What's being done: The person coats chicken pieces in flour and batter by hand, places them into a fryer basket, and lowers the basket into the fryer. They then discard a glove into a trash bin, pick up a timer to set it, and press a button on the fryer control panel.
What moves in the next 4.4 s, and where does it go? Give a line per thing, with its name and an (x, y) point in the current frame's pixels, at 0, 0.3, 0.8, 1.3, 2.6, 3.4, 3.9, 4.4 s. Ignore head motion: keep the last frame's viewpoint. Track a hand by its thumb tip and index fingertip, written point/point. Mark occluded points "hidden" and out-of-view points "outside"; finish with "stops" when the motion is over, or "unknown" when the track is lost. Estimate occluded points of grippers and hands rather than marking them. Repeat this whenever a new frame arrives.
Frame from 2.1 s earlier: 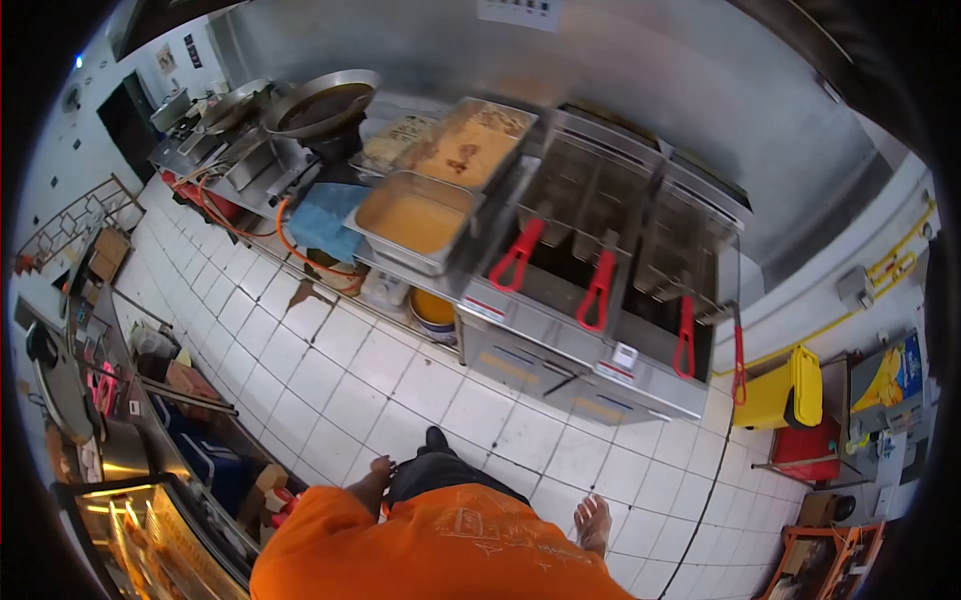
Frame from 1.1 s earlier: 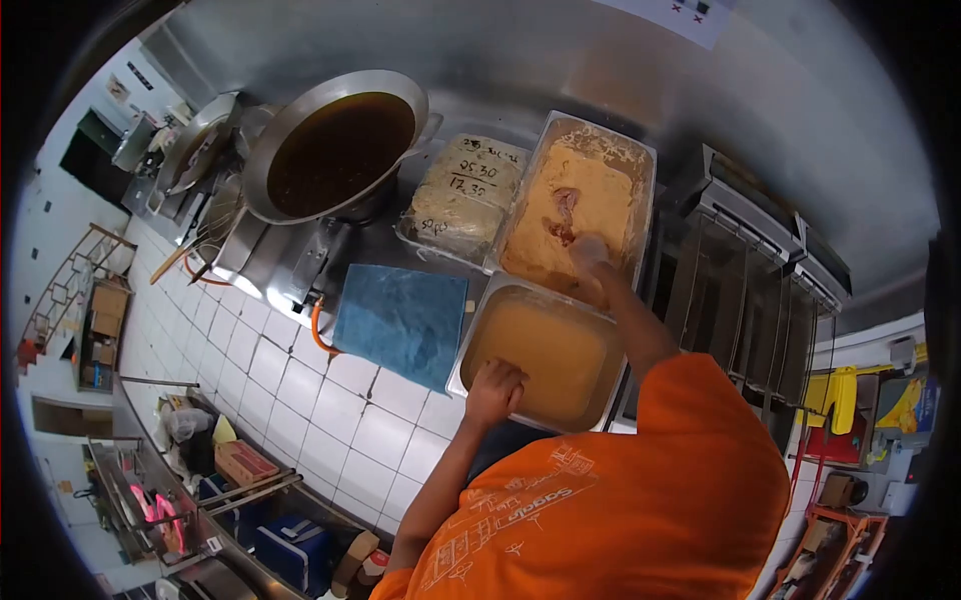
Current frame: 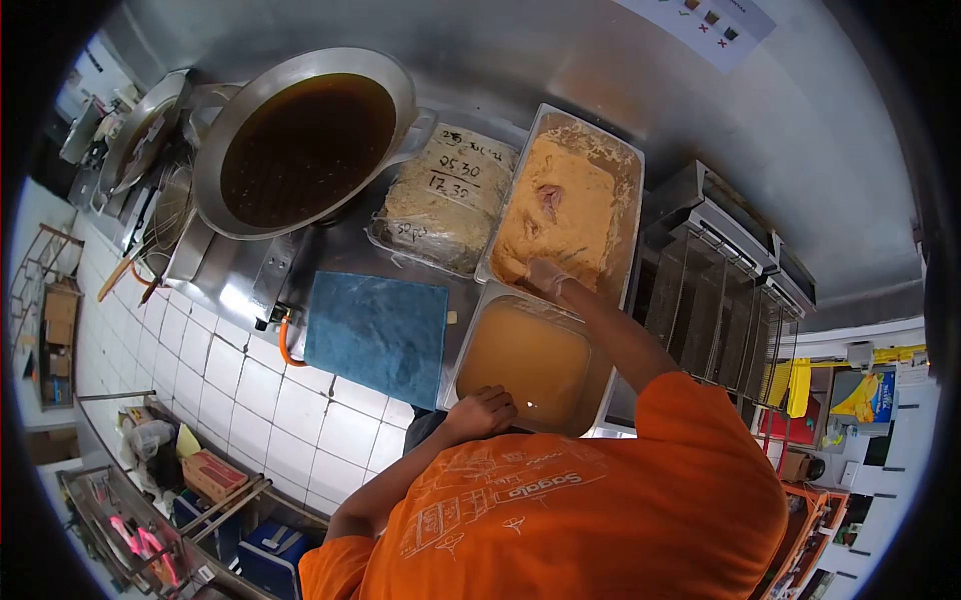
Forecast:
right hand: (527, 275)/(523, 269) (526, 258)/(529, 254) (514, 275)/(518, 272) (508, 253)/(515, 252) (558, 232)/(562, 218) (532, 252)/(535, 246) (518, 268)/(518, 261) (531, 276)/(534, 262)

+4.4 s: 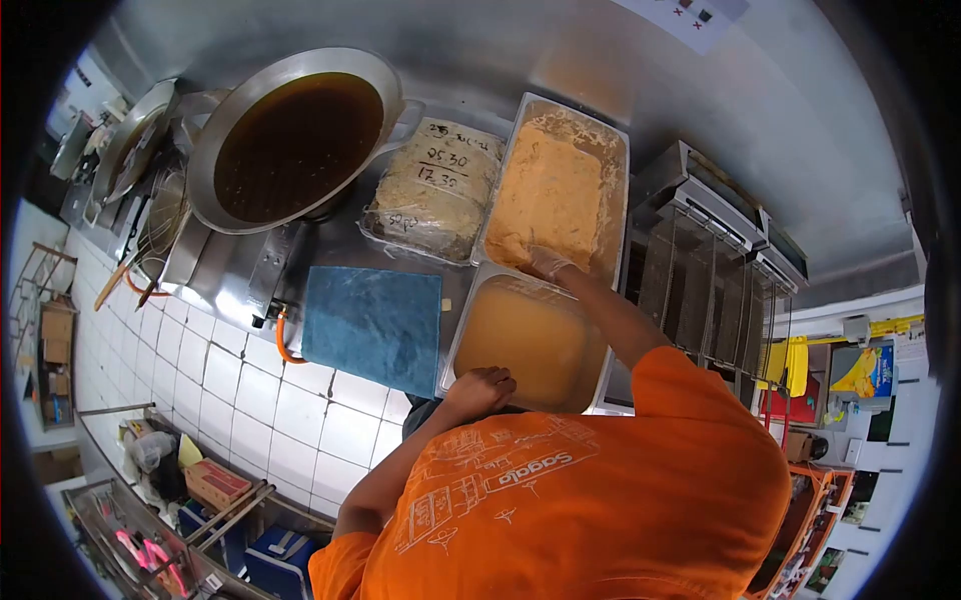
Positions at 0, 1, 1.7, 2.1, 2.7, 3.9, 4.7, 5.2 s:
larger chicken piece: hidden hidden hidden hidden hidden (540, 265) (527, 327) (523, 316)
left hand: (509, 394)/(505, 391) (509, 392)/(508, 389) (509, 392)/(507, 390) (508, 391)/(507, 390) (508, 392)/(506, 389) (496, 377)/(496, 372) (522, 424)/(530, 419) (521, 425)/(528, 417)
right hand: (522, 261)/(525, 248) (565, 284)/(546, 262) (557, 238)/(568, 221) (572, 250)/(568, 231) (538, 236)/(539, 233) (566, 288)/(567, 278) (530, 341)/(532, 330) (541, 333)/(540, 332)

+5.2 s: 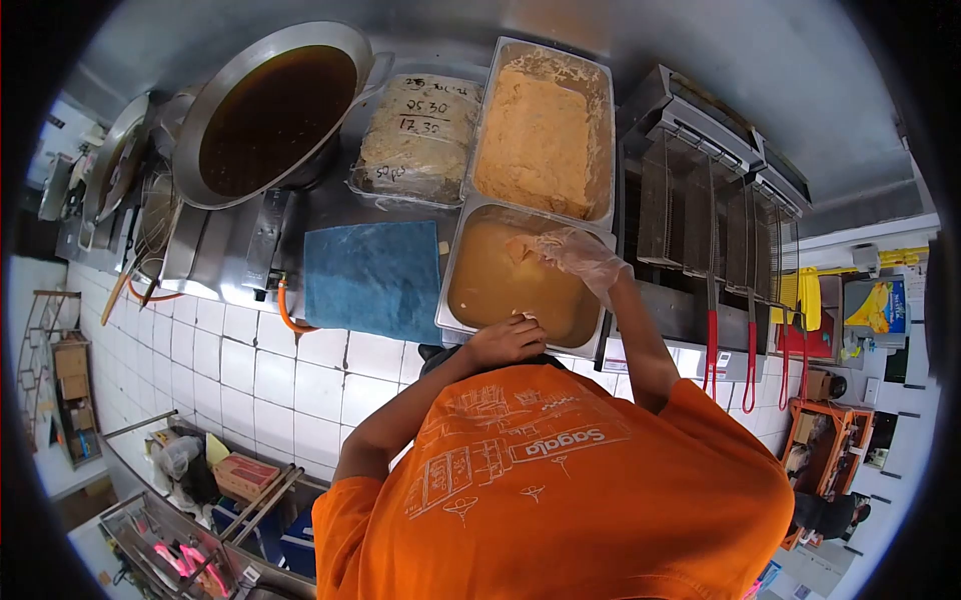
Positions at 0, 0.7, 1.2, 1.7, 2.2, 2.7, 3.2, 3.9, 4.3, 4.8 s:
larger chicken piece: (521, 247) (528, 204) (520, 146) stops
left hand: (531, 356)/(537, 347) (529, 355)/(538, 345) (528, 348)/(539, 336) (528, 339)/(539, 329) (535, 341)/(551, 333) (546, 339)/(562, 332) (547, 334)/(559, 327) stops
right hand: (539, 256)/(539, 257) (561, 190)/(549, 189) (556, 204)/(556, 198) (534, 169)/(530, 144) (537, 184)/(539, 165) (545, 183)/(548, 171) (526, 156)/(541, 141) (531, 137)/(528, 129) (548, 157)/(551, 157) (553, 151)/(553, 127)

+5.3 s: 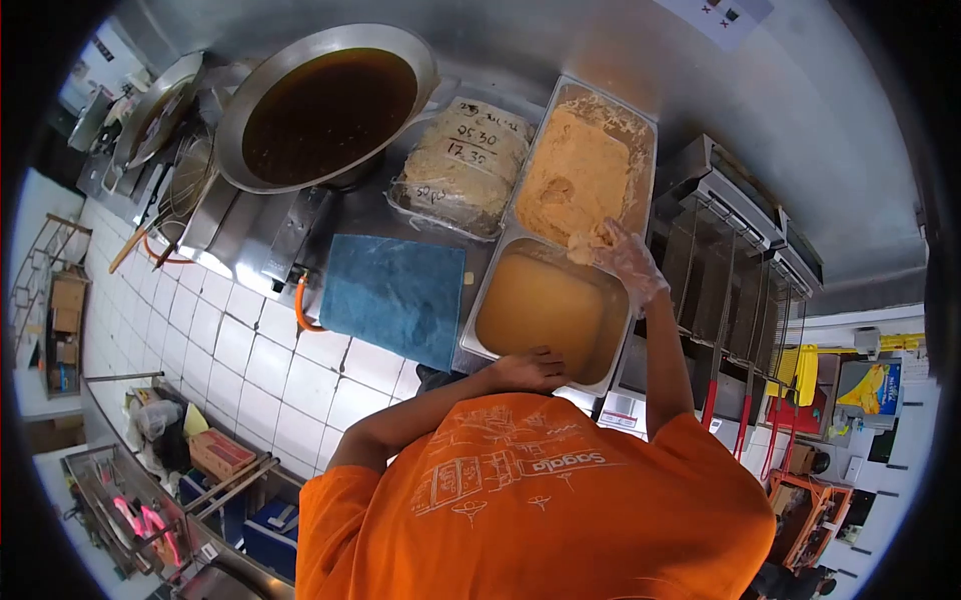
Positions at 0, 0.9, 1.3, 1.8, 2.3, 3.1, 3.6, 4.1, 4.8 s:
smaller chicken piece: (586, 244) (548, 298) (560, 296) (558, 298) (550, 207) (550, 207) (550, 207) (550, 207) hidden
right hand: (595, 253)/(601, 228) (556, 294)/(558, 287) (566, 297)/(569, 290) (563, 305)/(566, 296) (579, 229)/(594, 232) (541, 222)/(539, 221) (554, 232)/(564, 234) (557, 241)/(559, 241) (532, 221)/(535, 210)

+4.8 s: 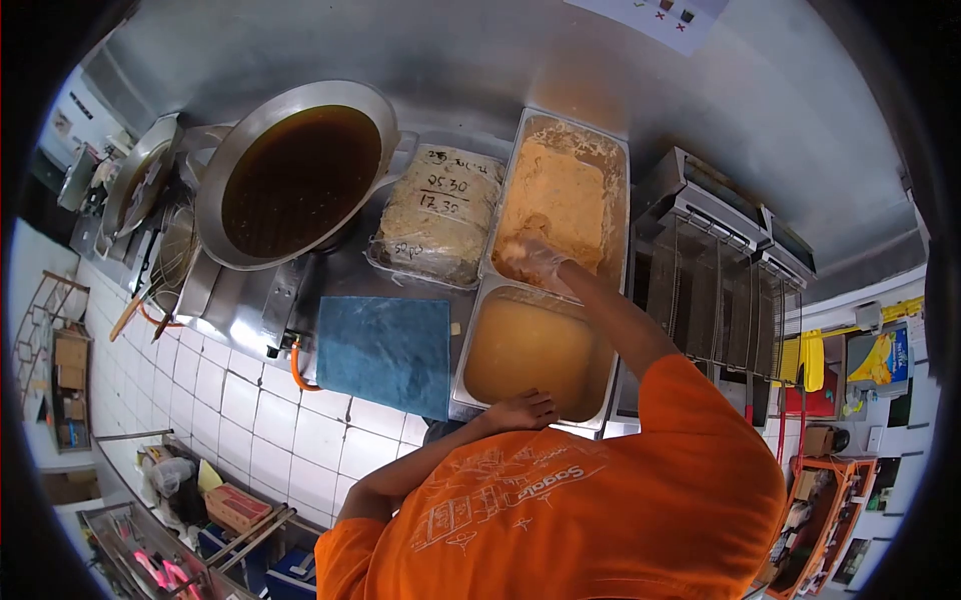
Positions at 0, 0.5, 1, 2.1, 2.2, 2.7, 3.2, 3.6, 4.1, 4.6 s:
right hand: (511, 264)/(514, 251) (508, 270)/(511, 274) (511, 275)/(519, 281) (517, 246)/(517, 232) (516, 248)/(515, 229) (513, 273)/(517, 269) (513, 278)/(515, 280) (540, 232)/(539, 228) (559, 160)/(561, 156) (532, 197)/(529, 192)

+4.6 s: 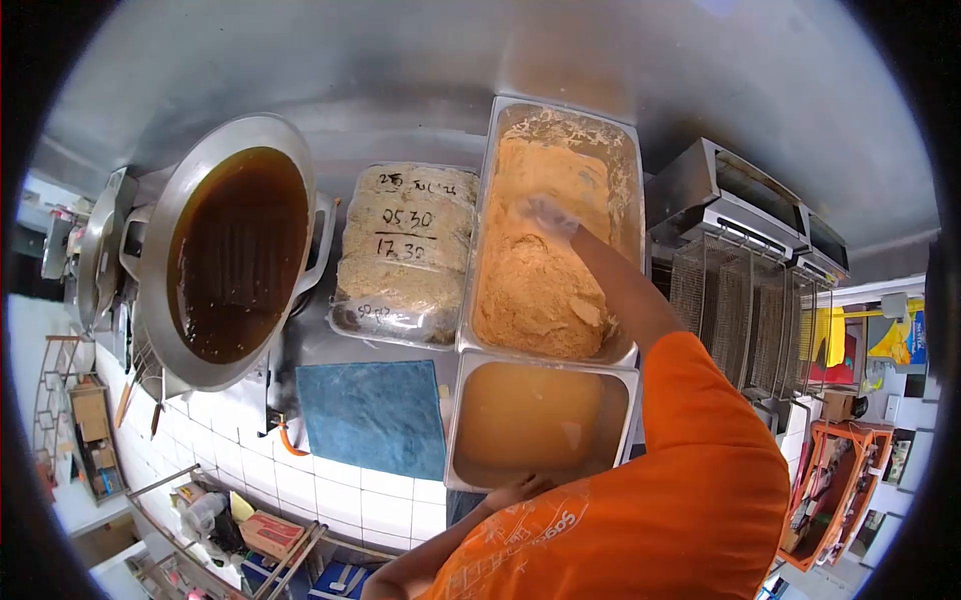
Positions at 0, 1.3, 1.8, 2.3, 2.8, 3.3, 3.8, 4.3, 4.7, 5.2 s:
right hand: (518, 215)/(514, 205) (528, 305)/(536, 300) (547, 322)/(551, 304) (575, 324)/(553, 296) (567, 303)/(569, 274) (568, 310)/(567, 292) (512, 270)/(516, 250) (508, 264)/(512, 255) (555, 263)/(557, 256) (599, 300)/(593, 284)

